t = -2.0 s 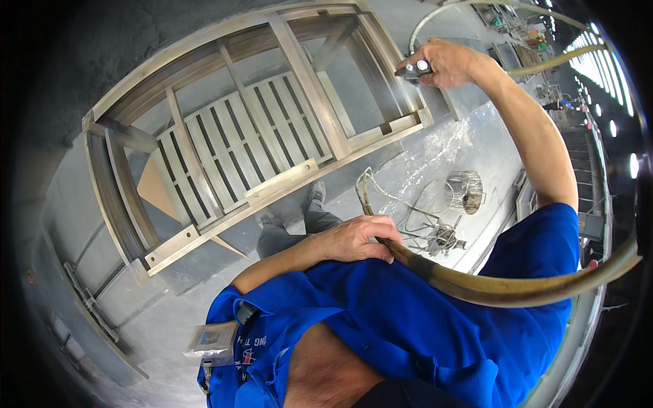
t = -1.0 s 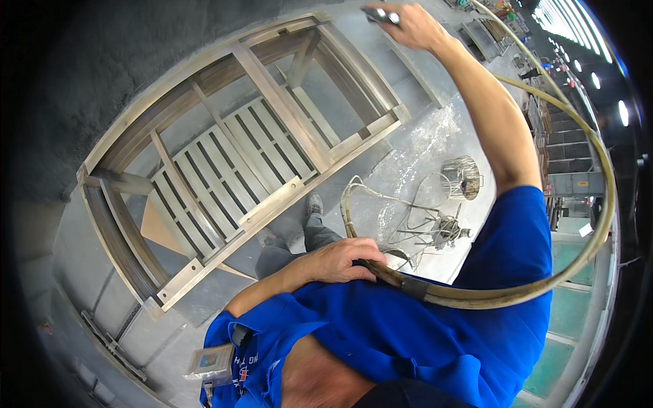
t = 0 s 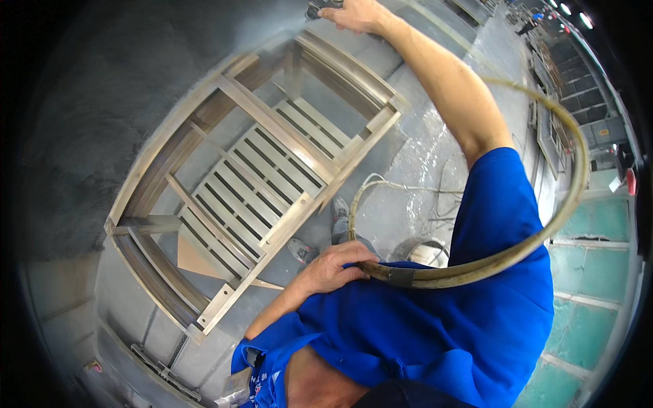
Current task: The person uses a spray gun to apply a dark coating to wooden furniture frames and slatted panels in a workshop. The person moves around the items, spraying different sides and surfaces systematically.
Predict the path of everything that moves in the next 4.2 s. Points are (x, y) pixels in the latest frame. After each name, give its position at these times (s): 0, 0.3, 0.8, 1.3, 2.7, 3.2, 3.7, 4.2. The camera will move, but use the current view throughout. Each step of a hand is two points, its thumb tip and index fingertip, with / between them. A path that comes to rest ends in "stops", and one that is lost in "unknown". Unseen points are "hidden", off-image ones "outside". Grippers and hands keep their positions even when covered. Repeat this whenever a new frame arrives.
dark metal spray gun: (322, 6) (392, 39) (453, 44) (404, 83) (220, 196) (216, 136) (215, 188) (224, 187)
yellowish taped twin hose: (402, 277) (424, 307) (441, 347) (458, 342) (433, 144) (435, 181) (435, 140) (421, 139)
left hand: (363, 273)/(377, 260) (385, 291)/(400, 278) (396, 315)/(413, 308) (407, 312)/(423, 302) (392, 200)/(386, 179) (401, 223)/(380, 202) (420, 179)/(396, 167) (410, 181)/(386, 171)
right hand: (324, 10)/outside (400, 54)/(380, 43) (447, 60)/(457, 57) (398, 92)/(413, 84) (226, 212)/(227, 201) (215, 151)/(204, 151) (223, 191)/(202, 200) (233, 189)/(216, 202)

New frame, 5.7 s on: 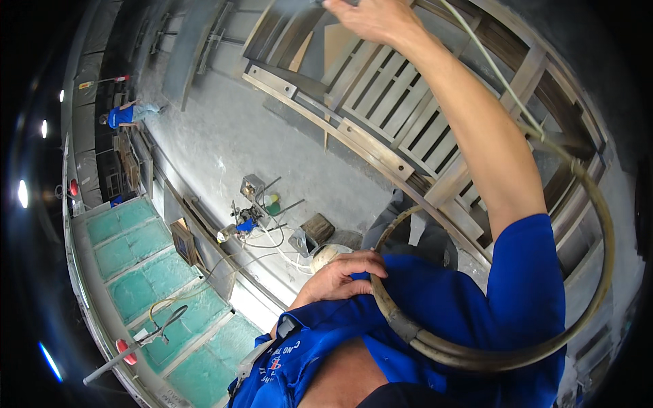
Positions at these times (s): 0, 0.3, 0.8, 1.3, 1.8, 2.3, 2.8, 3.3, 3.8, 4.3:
dark metal spray gun: (324, 3) (329, 35) (550, 257) (561, 182) (576, 140) (446, 134) (490, 66) (589, 219) (549, 256) (583, 275)
yellowish taped twin hose: (403, 326) (419, 343) (483, 396) (475, 391) (456, 387) (458, 348) (442, 337) (451, 365) (448, 370) (426, 352)
left hand: (376, 297)/(385, 276) (388, 309)/(400, 288) (445, 345)/(463, 328) (446, 348)/(462, 334) (443, 350)/(453, 330) (423, 333)/(433, 313) (412, 323)/(420, 302) (438, 332)/(460, 317) (443, 340)/(464, 327) (421, 303)/(449, 295)
right hand: (326, 1)/outside (346, 36)/(323, 11) (550, 269)/(536, 242) (551, 195)/(549, 152) (570, 155)/(571, 123) (447, 141)/(437, 115) (485, 70)/(486, 43) (584, 221)/(595, 203) (544, 260)/(554, 240) (576, 279)/(588, 263)

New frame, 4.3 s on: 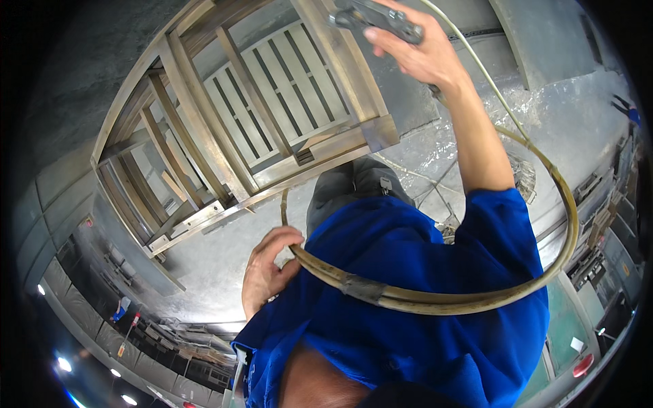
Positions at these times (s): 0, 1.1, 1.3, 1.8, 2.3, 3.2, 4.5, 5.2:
dark metal spray gun: (380, 19) (382, 82) outside (398, 72) (376, 68) outside outside (597, 202)
yellowish taped twin hose: (362, 289) (454, 250) (479, 234) (509, 219) (551, 181) (547, 209) (538, 256) (547, 301)
left hand: (298, 264)/(298, 240) (379, 224)/(377, 225) (393, 219)/(390, 219) (407, 206)/(402, 204) (423, 196)/(415, 196) (418, 202)/(413, 199) (467, 159)/(465, 145) (538, 113)/(527, 115)
right hand: (375, 37)/(362, 7) (384, 90)/(345, 76) outside (412, 89)/(363, 73) (386, 76)/(341, 85) outside (530, 11)/outside (595, 199)/(600, 193)

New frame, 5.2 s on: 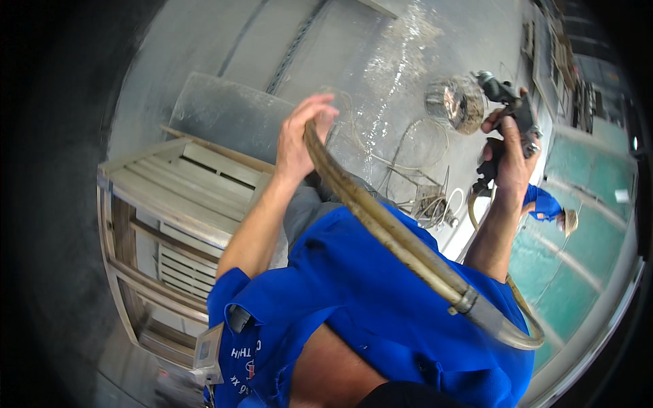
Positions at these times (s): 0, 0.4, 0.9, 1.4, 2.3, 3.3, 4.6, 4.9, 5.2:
dark metal spray gun: (515, 114) (544, 178) (482, 124) (501, 166) (492, 136) (502, 115) (519, 91) (524, 94) (504, 72)
yellowish taped twin hose: (480, 311) (476, 336) (444, 164) (466, 149) (455, 80) (521, 64) (572, 117) (562, 122) (551, 127)
left hand: (332, 110)/(334, 114) (458, 179)/(459, 173) (432, 89)/(430, 87) (477, 77)/(476, 75) (495, 58)/(494, 58) (582, 127)/(583, 134) (593, 141)/(593, 147) unknown
right hand: (506, 118)/(515, 91) (538, 170)/(546, 162) (479, 121)/(485, 116) (501, 160)/(504, 162) (493, 128)/(495, 139) (506, 112)/(503, 123) (523, 91)/(517, 95) (528, 94)/(523, 100) (509, 74)/(503, 76)

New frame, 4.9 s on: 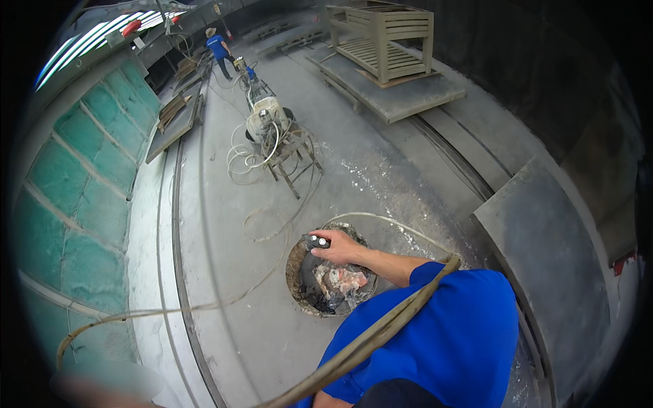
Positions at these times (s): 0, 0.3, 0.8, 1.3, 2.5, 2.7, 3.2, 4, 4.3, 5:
dark metal spray gun: (318, 243) (377, 213) (492, 185) (469, 132) (401, 12) (399, 7) (401, 5) (401, 4) (400, 5) (380, 9)
yellowish taped twin hose: (189, 346) (206, 307) (347, 208) (383, 143) (371, 61) (369, 54) (360, 50) stops
right hand: (313, 252)/(311, 235) (371, 220)/(371, 206) (488, 181)/(486, 182) (468, 128)/(471, 130) (398, 11)/(406, 9) (397, 9)/(400, 5) (399, 6)/(400, 3) (398, 6)/(399, 3) (396, 6)/(397, 4) (383, 11)/(380, 9)

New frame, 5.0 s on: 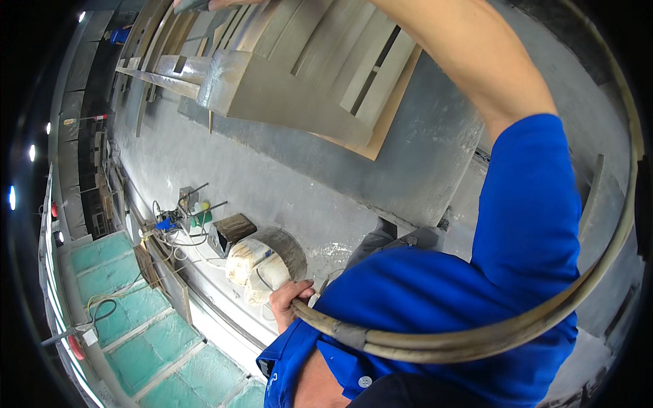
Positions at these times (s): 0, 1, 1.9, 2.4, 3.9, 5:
dark metal spray gun: (192, 4) (241, 25) outside (105, 15) (100, 28) (150, 9)
yellowish taped twin hose: (350, 335) (406, 314) (434, 314) (293, 261) (252, 278) (242, 241)
left hand: (313, 286)/(310, 283) (350, 272)/(341, 266) (350, 280)/(340, 274) (275, 235)/(272, 224) (235, 226)/(230, 220) (219, 223)/(215, 219)
right hand: (215, 2)/(192, 5) (242, 7)/(228, 28) outside (105, 33)/(104, 15) (101, 41)/(107, 31) (144, 18)/(153, 13)

